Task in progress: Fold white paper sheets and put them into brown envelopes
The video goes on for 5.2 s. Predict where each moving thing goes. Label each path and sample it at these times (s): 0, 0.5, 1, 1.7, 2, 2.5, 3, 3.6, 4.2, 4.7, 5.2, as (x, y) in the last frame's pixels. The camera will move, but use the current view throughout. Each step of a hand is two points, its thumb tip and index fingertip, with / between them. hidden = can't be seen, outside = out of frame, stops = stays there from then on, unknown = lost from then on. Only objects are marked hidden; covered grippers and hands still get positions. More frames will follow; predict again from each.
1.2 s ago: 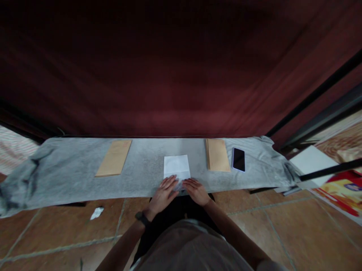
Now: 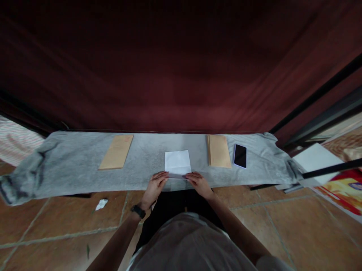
white paper sheet: (178, 164) (177, 163) (177, 161) (177, 160) (177, 160) (176, 160) (177, 160) (176, 159) (177, 160) (175, 151) (179, 164)
left hand: (167, 179)/(170, 177) (166, 172)/(167, 172) (166, 164)/(166, 165) (166, 159)/(164, 159) (166, 159)/(164, 159) (184, 164)/(182, 156) (171, 164)/(168, 156) (180, 166)/(179, 158) (178, 169)/(171, 158) (168, 155)/(176, 153) (166, 167)/(163, 160)
right hand: (188, 181)/(184, 178) (190, 169)/(189, 171) (188, 161)/(190, 163) (185, 159)/(185, 153) (179, 166)/(178, 159) (181, 167)/(179, 159) (188, 165)/(188, 156) (185, 166)/(185, 158) (186, 160)/(185, 158) (186, 155)/(186, 152) (190, 166)/(190, 161)

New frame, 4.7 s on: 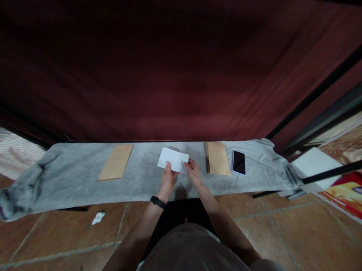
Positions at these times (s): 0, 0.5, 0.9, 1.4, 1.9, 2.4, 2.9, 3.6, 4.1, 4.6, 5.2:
white paper sheet: (173, 160) (178, 172) stops
left hand: (167, 163)/(175, 161) (165, 176)/(161, 169) (180, 182)/(178, 172) (175, 180)/(174, 171) (173, 182)/(170, 171) (179, 175)/(177, 167) (175, 175)/(172, 165) (176, 175)/(174, 166) (170, 178)/(168, 169) (174, 189)/(173, 178) (171, 192)/(171, 180)
right hand: (184, 163)/(184, 160) (189, 174)/(189, 169) (190, 174)/(190, 166) (179, 180)/(179, 171) (184, 179)/(185, 169) (184, 178)/(185, 169) (183, 177)/(183, 168) (180, 174)/(180, 166) (186, 174)/(187, 166) (186, 174)/(187, 165) (179, 191)/(179, 180)

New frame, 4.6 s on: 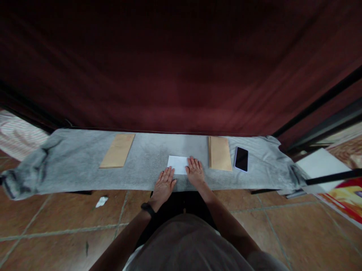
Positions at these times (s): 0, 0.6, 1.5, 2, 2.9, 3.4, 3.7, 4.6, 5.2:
left hand: (175, 181)/(174, 171) (172, 184)/(171, 172) (179, 168)/(177, 159) (176, 170)/(175, 161) (178, 179)/(181, 169) (174, 170)/(171, 163) (171, 167)/(169, 163) (173, 169)/(164, 160) (167, 167)/(166, 158)
right hand: (187, 167)/(189, 159) (179, 183)/(180, 173) (185, 183)/(185, 172) (185, 182)/(186, 172) (185, 170)/(186, 160) (187, 170)/(189, 161) (188, 170)/(189, 162) (184, 169)/(182, 170) (179, 179)/(178, 170)

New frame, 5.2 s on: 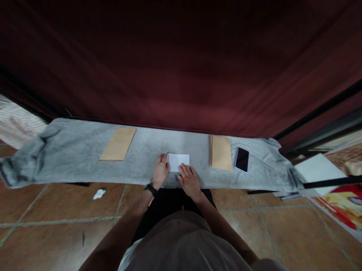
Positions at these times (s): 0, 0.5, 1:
left hand: (168, 164)/(168, 154) (180, 179)/(178, 166) (178, 179)/(178, 167)

